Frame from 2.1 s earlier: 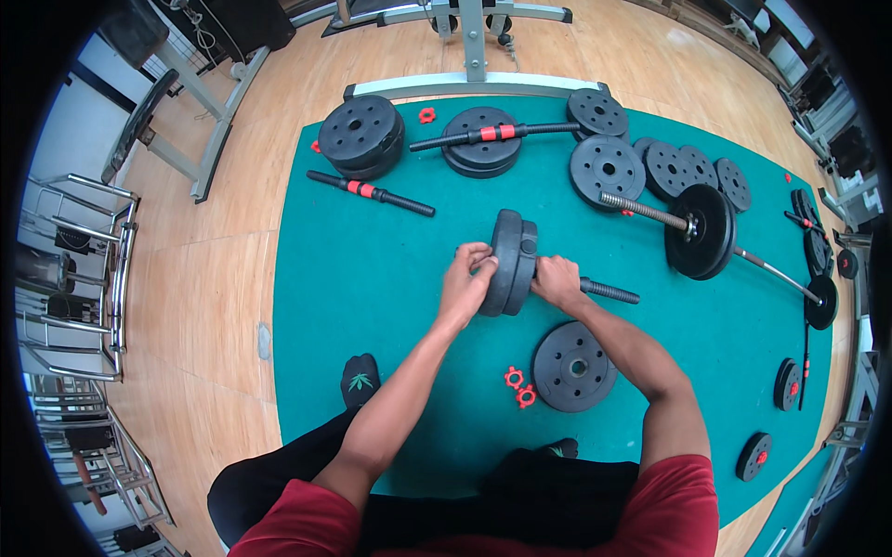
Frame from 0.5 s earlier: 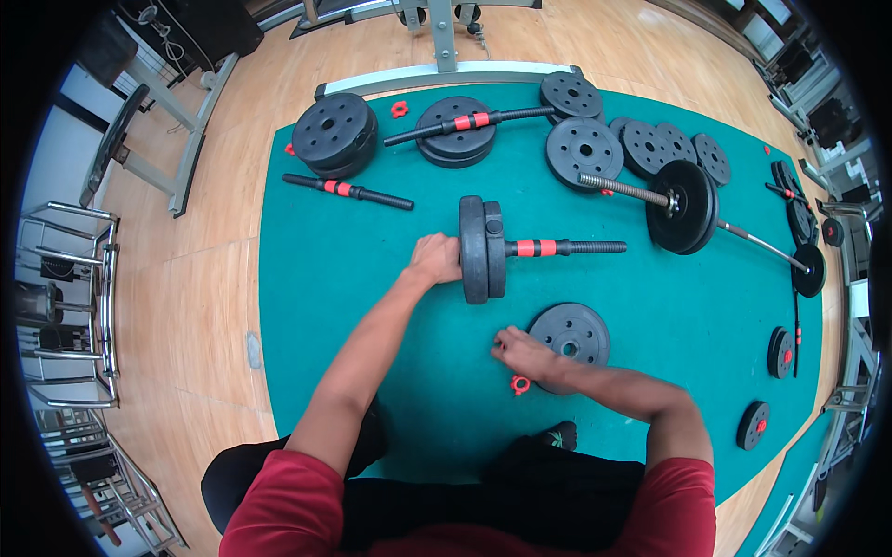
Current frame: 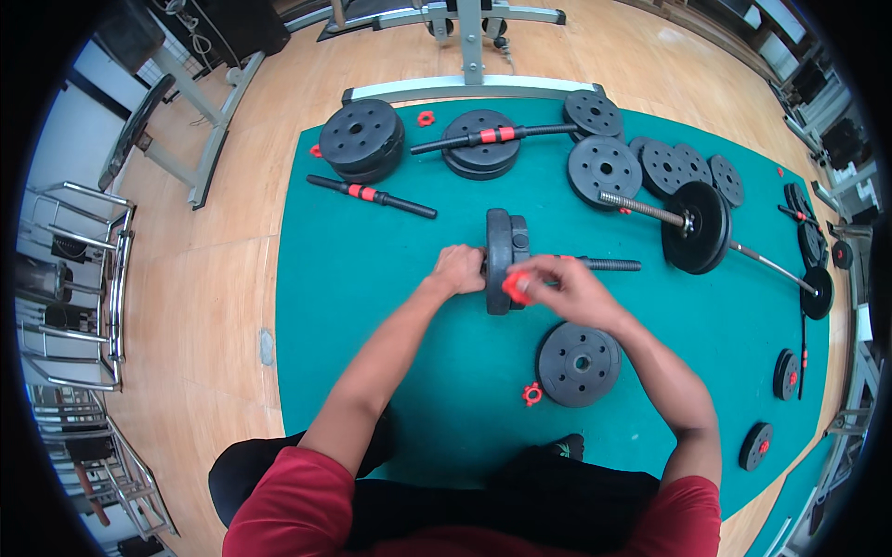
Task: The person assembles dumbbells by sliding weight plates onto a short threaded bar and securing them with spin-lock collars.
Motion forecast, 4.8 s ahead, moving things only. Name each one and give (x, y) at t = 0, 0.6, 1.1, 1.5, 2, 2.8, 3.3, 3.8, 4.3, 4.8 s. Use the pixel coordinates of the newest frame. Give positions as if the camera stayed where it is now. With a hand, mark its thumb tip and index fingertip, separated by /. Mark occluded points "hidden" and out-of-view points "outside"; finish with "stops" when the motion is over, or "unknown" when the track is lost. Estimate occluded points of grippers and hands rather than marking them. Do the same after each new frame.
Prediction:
short threaded dumbbell bar with red grip: (549, 262) (549, 254) (547, 257) (542, 257) (545, 270) (551, 282) (575, 296) (616, 314) (634, 272) (615, 275)
large black weight plate: (498, 259) (503, 268) (496, 261) (483, 264) (485, 268) (503, 251) (502, 237) (494, 238) (526, 283) (509, 278)
small black weight plate: (520, 251) (522, 249) (517, 244) (506, 261) (505, 268) (522, 260) (520, 252) (505, 263) (509, 291) (491, 291)
red spin-lock collar: (517, 287) (488, 267) (471, 256) (461, 249) (464, 252) (444, 275) stops
left hand: (477, 273)/(475, 263) (482, 264)/(481, 238) (485, 261)/(475, 227) (467, 257)/(464, 236) (471, 259)/(466, 241) (525, 284)/(492, 242) (511, 270)/(481, 220) (499, 263)/(479, 215) (482, 277)/(527, 260) (489, 259)/(521, 263)
right hand: (518, 294)/(509, 273) (469, 249)/(467, 234) (476, 261)/(473, 221) (568, 276)/(563, 245) (526, 280)/(522, 256) (533, 279)/(536, 265) (549, 296)/(559, 280) (591, 320)/(599, 316) (617, 275)/(618, 269) (596, 284)/(598, 271)

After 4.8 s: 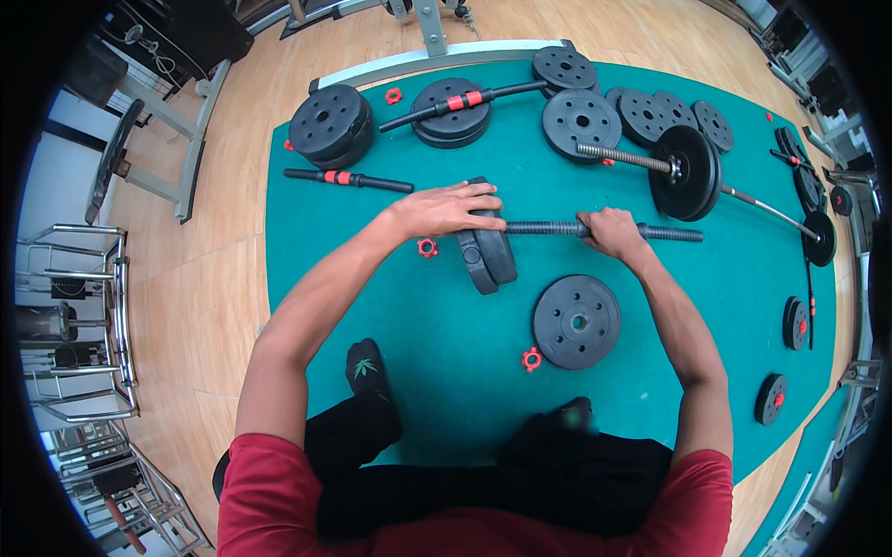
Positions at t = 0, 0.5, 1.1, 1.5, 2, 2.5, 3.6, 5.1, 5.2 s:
short threaded dumbbell bar with red grip: (606, 230) (607, 238) (596, 252) (583, 263) (552, 254) (549, 248) stops
large black weight plate: (492, 242) (514, 231) (511, 227) (497, 237) (507, 240) stops
small black weight plate: (475, 258) (492, 246) (493, 226) (475, 225) (485, 232) (485, 238) stops
red spin-lock collar: (426, 248) (426, 248) (426, 248) (426, 248) (426, 248) (426, 248) (448, 234) (459, 236) (461, 239)
left hand: (470, 225)/(502, 226) (482, 239)/(471, 216) (526, 255)/(475, 199) (511, 244)/(476, 212) (511, 247)/(478, 215) (431, 244)/(418, 214) (455, 249)/(458, 222) (451, 206)/(451, 228) (445, 202)/(450, 228)
right hand: (587, 241)/(588, 227) (588, 249)/(589, 232) (575, 262)/(577, 247) (553, 269)/(556, 256) (528, 261)/(532, 246) (527, 258)/(530, 237) stops

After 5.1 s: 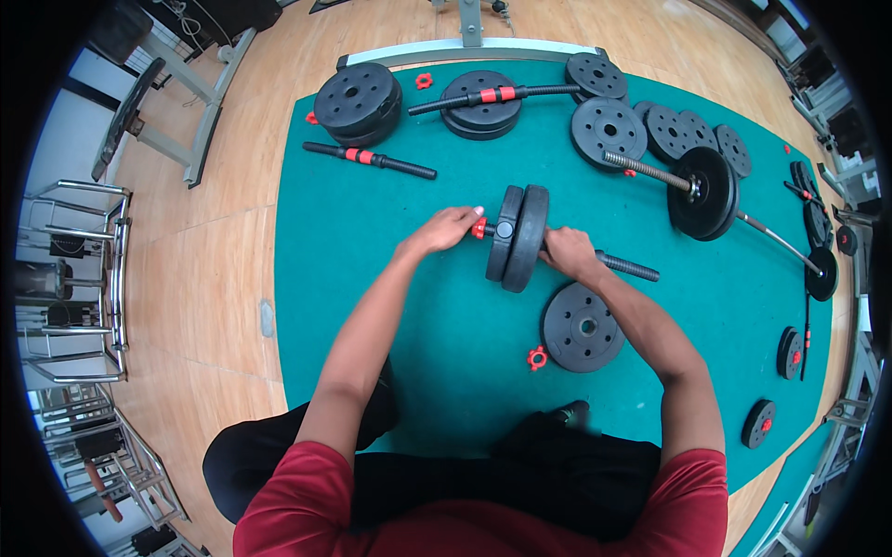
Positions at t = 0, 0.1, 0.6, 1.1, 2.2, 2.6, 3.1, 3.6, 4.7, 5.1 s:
left hand: (474, 196)/(470, 218) (468, 192)/(469, 218) (481, 223)/(487, 219) (464, 224)/(488, 217) (486, 237)/(492, 219) (490, 228)/(489, 212) (484, 239)/(488, 224) (490, 227)/(493, 219) (482, 239)/(486, 230) (477, 236)/(486, 221)

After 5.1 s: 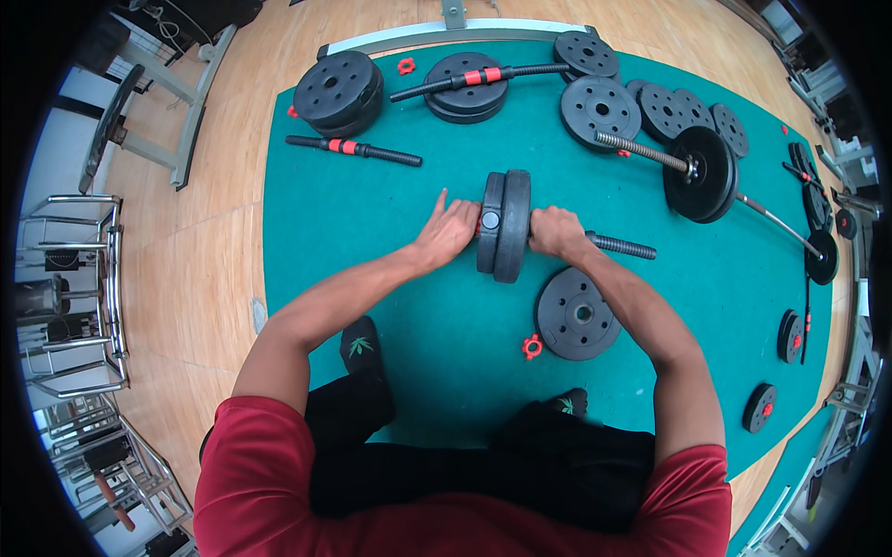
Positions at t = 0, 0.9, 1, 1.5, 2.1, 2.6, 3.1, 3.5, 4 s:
short threaded dumbbell bar with red grip: (556, 233) (553, 202) (547, 208) (555, 200) stops
large black weight plate: (513, 226) (507, 194) (501, 200) (509, 192) (507, 191) (508, 192) (502, 190) (499, 189) (508, 189)
small black weight plate: (491, 223) (485, 190) (480, 196) (486, 187) (484, 185) (484, 187) (477, 186) (474, 184) (485, 185)
red spin-lock collar: (478, 223) (473, 190) (468, 196) (473, 187) stops
large black weight plate: (580, 313) (580, 313) (580, 313) (582, 313) (601, 302) (626, 286) (653, 274) (656, 225) (640, 216)
left hand: (466, 224)/(475, 207) (468, 195)/(468, 189) (466, 198)/(465, 192) (472, 189)/(466, 186) stops
right hand: (537, 241)/(541, 231) (531, 209)/(538, 201) (527, 212)/(534, 202) (545, 282)/(555, 248) (565, 338)/(574, 298) (584, 312)/(610, 271) (645, 277)/(665, 251) (684, 220)/(678, 209) (640, 208)/(666, 181)

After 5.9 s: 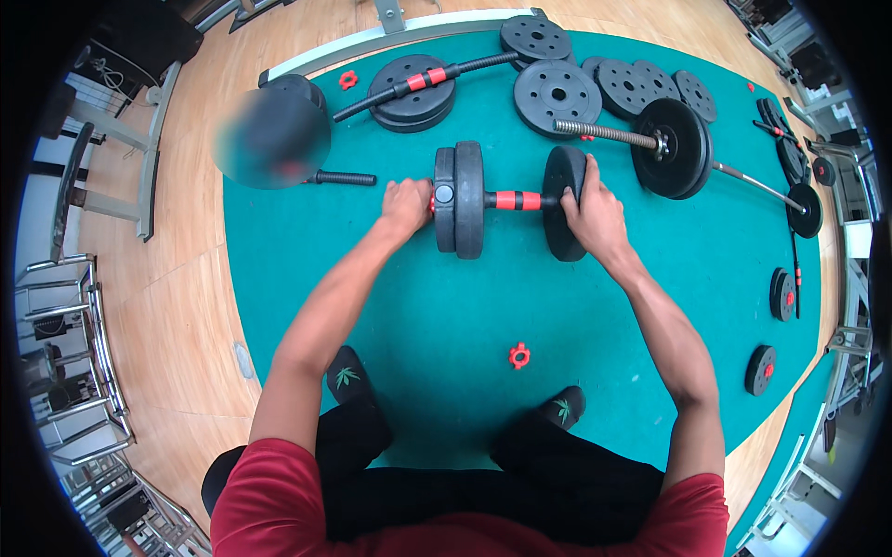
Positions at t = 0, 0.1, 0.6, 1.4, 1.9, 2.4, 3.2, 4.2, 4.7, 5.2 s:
small black weight plate: (624, 85) (624, 85) (624, 85) (624, 85) (624, 85) (622, 84) (618, 64) (624, 209) (606, 205) (592, 204)
left hand: (426, 205)/(425, 195) (426, 211)/(429, 186) (511, 194)/(506, 171) (521, 200)/(515, 189) (501, 186)/(496, 183) (482, 194)/(474, 201) (484, 195)/(482, 196) (493, 166)/(490, 170) (465, 150)/(476, 149) (468, 158)/(478, 153)
right hand: (569, 192)/(593, 156) (564, 189)/(591, 153) (555, 181)/(586, 145) (583, 182)/(607, 170) (573, 145)/(578, 140) (603, 109)/(606, 87) (611, 63)/(625, 40) (621, 204)/(641, 181) (604, 203)/(617, 173) (605, 187)/(597, 172)

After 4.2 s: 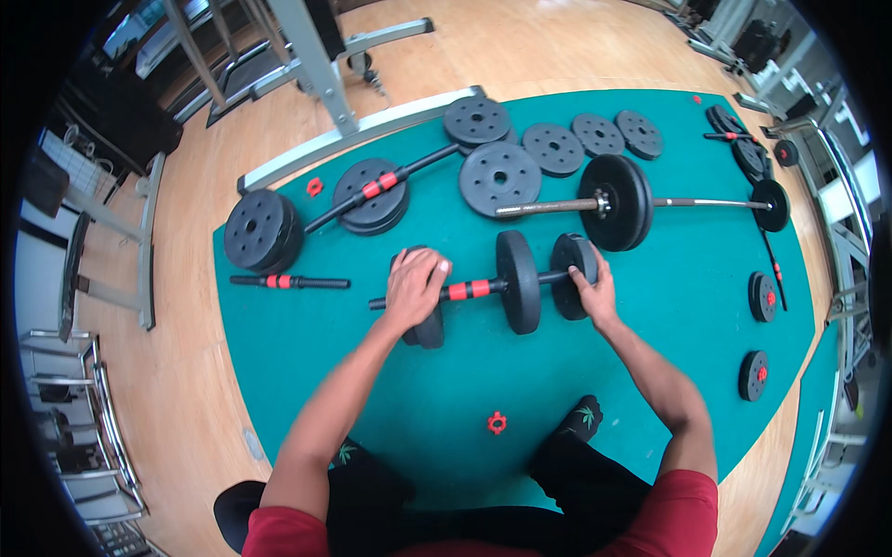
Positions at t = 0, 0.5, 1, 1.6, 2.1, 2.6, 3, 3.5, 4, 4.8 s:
small black weight plate: (574, 276) (553, 278) (540, 280) stops
red spin-lock collar: (498, 423) (498, 423) (498, 423) (496, 419) (591, 277) (566, 271) stops
left hand: (443, 266)/(442, 268) (417, 255)/(427, 252) (421, 262)/(429, 256) (421, 260)/(427, 255) (418, 260)/(423, 252) (414, 259)/(420, 249) stops
right hand: (572, 271)/(589, 243) (553, 275)/(563, 243) (550, 261)/(544, 246) (508, 431)/(488, 424) (591, 280)/(590, 264) (569, 274)/(564, 261) (569, 273)/(561, 261) (568, 271)/(559, 263) (567, 260)/(563, 274) (564, 274)/(558, 280)

